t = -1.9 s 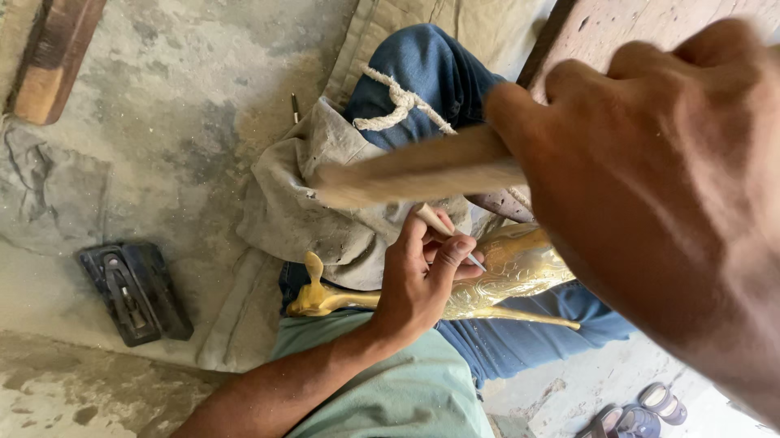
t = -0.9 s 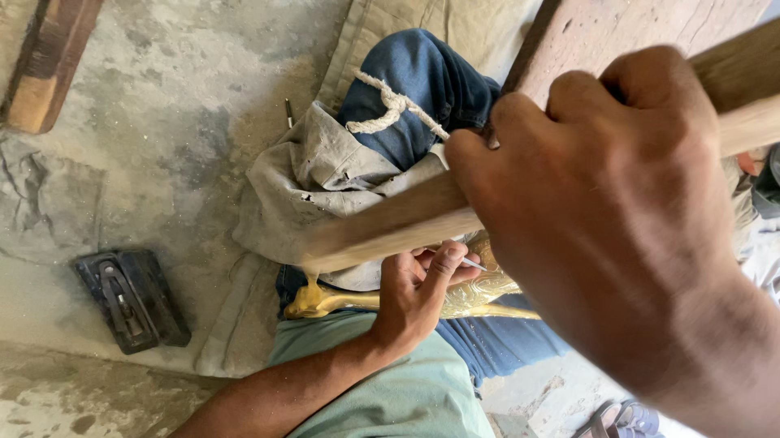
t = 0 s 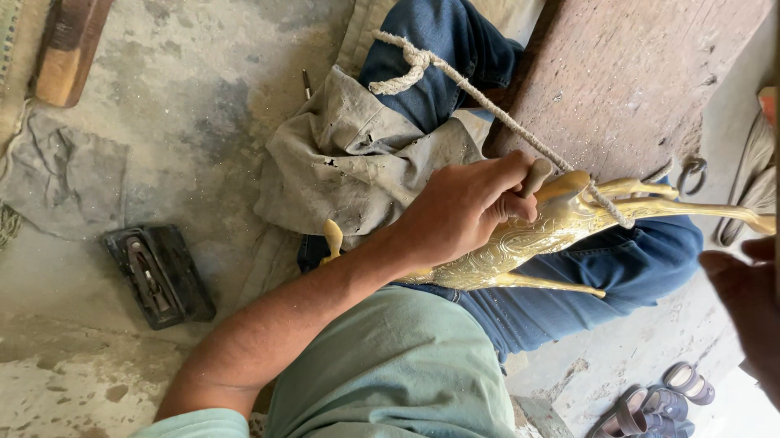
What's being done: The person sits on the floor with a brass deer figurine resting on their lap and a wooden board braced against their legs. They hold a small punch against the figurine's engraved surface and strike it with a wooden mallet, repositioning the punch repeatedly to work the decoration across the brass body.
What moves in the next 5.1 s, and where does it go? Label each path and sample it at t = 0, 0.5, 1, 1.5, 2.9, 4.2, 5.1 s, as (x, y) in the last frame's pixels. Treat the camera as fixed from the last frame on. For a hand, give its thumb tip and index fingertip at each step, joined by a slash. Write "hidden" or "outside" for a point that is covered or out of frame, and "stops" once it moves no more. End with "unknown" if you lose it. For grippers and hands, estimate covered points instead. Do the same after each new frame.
squared wooden mallet stick: (647, 192) (693, 212) outside (636, 242) (643, 288) (715, 215) (619, 168)
small wooden-handled metal punch: (528, 186) (535, 199) (562, 210) hidden (552, 258) (515, 200) (498, 194)
left hand: (538, 210)/(531, 190) (546, 221)/(549, 197) (544, 221)/(586, 195) (535, 229)/(583, 224) (525, 242)/(571, 249) (531, 219)/(520, 200) (513, 207)/(502, 197)
right hand: (719, 263)/(746, 270) (694, 281)/(712, 305) (686, 324)/(708, 347) (673, 307)/(723, 285) (643, 333)/(686, 331) (710, 327)/(742, 301) (711, 209)/(712, 147)

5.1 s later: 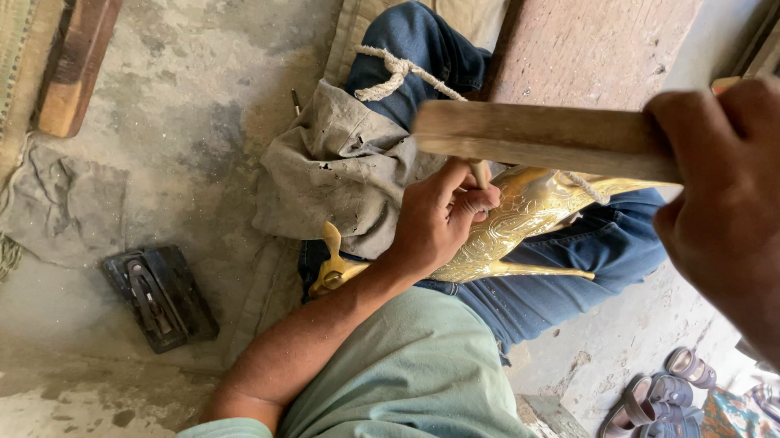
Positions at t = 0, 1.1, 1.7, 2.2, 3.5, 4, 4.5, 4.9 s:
squared wooden mallet stick: (585, 142) (721, 169) (610, 208) (584, 163) (546, 120) (582, 190) (600, 287) (758, 219)
small wooden-handled metal punch: (483, 181) (513, 201) (497, 192) (484, 185) (467, 180) (498, 208) (506, 194) (513, 182)
left hand: (498, 191)/(487, 184) (505, 212)/(519, 193) (501, 215)/(525, 194) (496, 195)/(493, 183) (482, 192)/(475, 184) (495, 216)/(508, 204) (490, 247)/(509, 233) (518, 204)/(516, 183)
right hand: (668, 169)/(658, 113) (662, 267)/(679, 247) (665, 245)/(681, 226) (664, 203)/(659, 159) (639, 145)/(624, 95) (666, 244)/(669, 198) (644, 274)/(657, 275) (697, 268)/(732, 267)

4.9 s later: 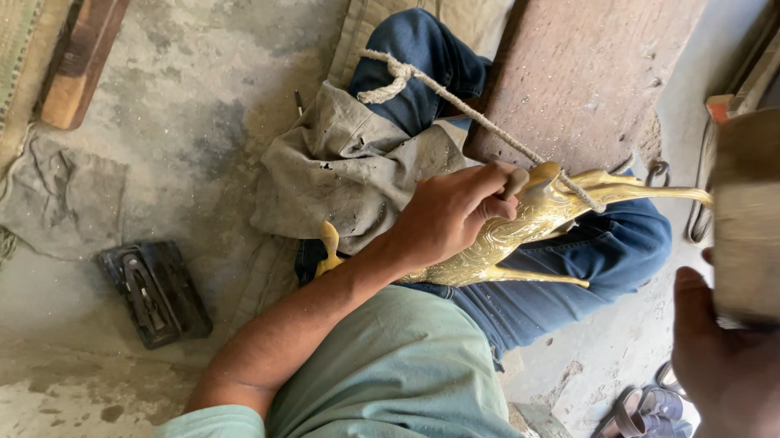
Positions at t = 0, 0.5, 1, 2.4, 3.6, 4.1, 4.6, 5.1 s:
squared wooden mallet stick: (747, 231) (722, 223) (677, 163) (646, 153) (573, 142) (565, 195) (545, 193) (473, 156)
small wooden-handled metal punch: (511, 187) (515, 204) (459, 190) (487, 203) (471, 193) (478, 211) (471, 217) (469, 218)
left hand: (515, 209)/(514, 188) (501, 220)/(518, 199) (475, 197)/(460, 192) (485, 213)/(496, 208) (482, 204)/(471, 201) (479, 221)/(480, 216) (470, 203)/(465, 201) (467, 207)/(463, 196)
right hand: (688, 278)/(722, 277) (657, 266)/(672, 260) (680, 252)/(685, 238) (634, 239)/(661, 183) (642, 212)/(645, 162) (640, 252)/(652, 208) (662, 232)/(673, 191) (586, 186)/(594, 148)

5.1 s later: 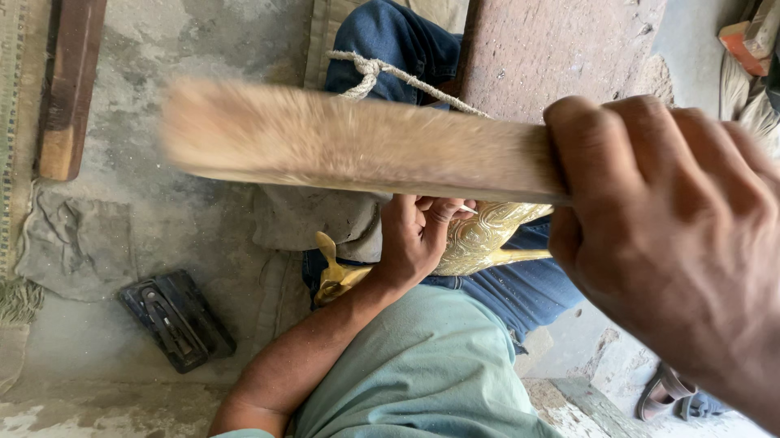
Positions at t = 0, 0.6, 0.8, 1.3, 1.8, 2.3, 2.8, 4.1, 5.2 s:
squared wooden mallet stick: (439, 150) (555, 186) (550, 195) (577, 189) (762, 170) (682, 238) (744, 122) (593, 232) (665, 171)
small wooden-handled metal punch: (461, 207) (466, 205) (468, 204) (473, 202) (418, 168) (555, 148) (565, 163) hidden hidden
left hand: (456, 197)/(451, 185) (481, 206)/(483, 196) (485, 219)/(487, 209) (478, 212)/(478, 204) (433, 174)/(421, 162) (582, 168)/(559, 157) (587, 180)/(568, 168) (606, 204)/(608, 196) (532, 203)/(532, 180)
right hand: (562, 164)/(561, 124) (649, 217)/(640, 181) (631, 205)/(617, 175) (665, 223)/(666, 177) (653, 231)/(659, 237) (614, 260)/(621, 261) (728, 198)/outside (583, 273)/(605, 272) (747, 201)/outside

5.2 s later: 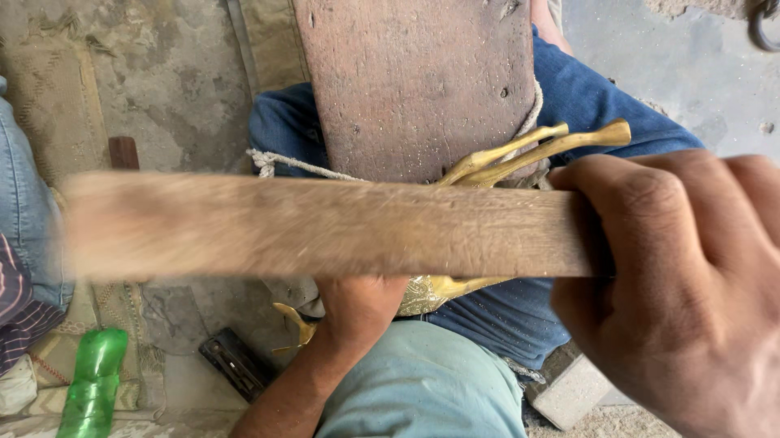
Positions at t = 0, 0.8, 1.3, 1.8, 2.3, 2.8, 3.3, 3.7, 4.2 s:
squared wooden mallet stick: (402, 229) (552, 178) (740, 270) hidden hidden hidden hidden hidden hidden
rounded wooden mallet stick: hidden hidden hidden hidden (690, 259) (772, 233) (704, 189) (620, 232) (703, 208)
small wooden-handled metal punch: hidden (436, 198) (312, 197) (266, 243) (311, 219) (426, 229) (428, 232) (422, 238) (425, 240)
left hand: (413, 244)/(395, 225) (449, 217)/(439, 182) (345, 207)/(322, 200) (292, 252)/(280, 250) (337, 245)/(319, 222) (416, 258)/(427, 211) (408, 256)/(425, 213) (410, 267)/(422, 215) (410, 265)/(421, 220)
right hand: (578, 224)/(571, 166) (624, 223)/(657, 178) (677, 269)/(732, 269) (564, 245)/(614, 248) (651, 274)/(659, 278) (686, 256)/(740, 232) (613, 239)/(647, 193) (617, 249)/(630, 218) (631, 260)/(632, 206)

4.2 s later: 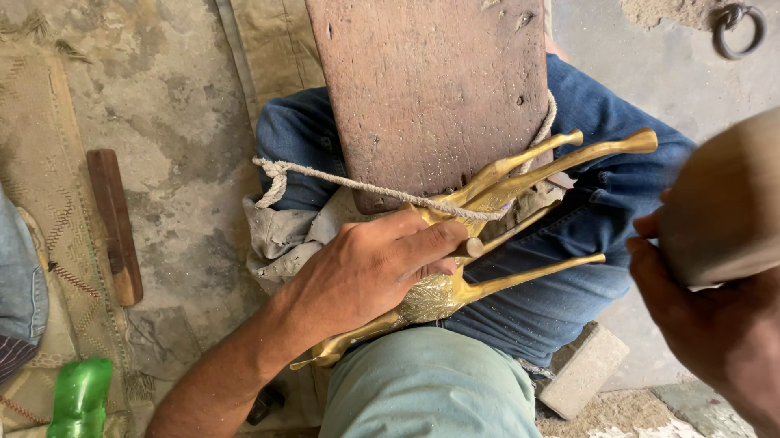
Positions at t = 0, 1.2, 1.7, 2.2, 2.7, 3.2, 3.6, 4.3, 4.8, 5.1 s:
rounded wooden mallet stick: (725, 207) (735, 217) (723, 207) (589, 259) (582, 242) (582, 243) (578, 268) (658, 227) (621, 229) (589, 238)
small wooden-handled metal punch: (467, 248) (461, 248) (459, 247) hidden hidden hidden hidden (448, 223) (463, 213) (448, 228)
left hand: (451, 274)/(463, 229) (449, 270)/(463, 233) (447, 270)/(461, 233) (447, 278)/(459, 251) (442, 273)/(457, 245) (440, 271)/(460, 241) (438, 275)/(469, 233) (444, 247)/(458, 202) (461, 246)/(471, 193) (461, 248)/(461, 215)
right hand: (656, 257)/(659, 207) (625, 243)/(658, 190) (634, 248)/(645, 223) (615, 266)/(630, 214) (628, 260)/(632, 213) (643, 265)/(637, 214) (636, 301)/(640, 233) (642, 291)/(678, 226) (682, 271)/(679, 208) (666, 288)/(676, 215)

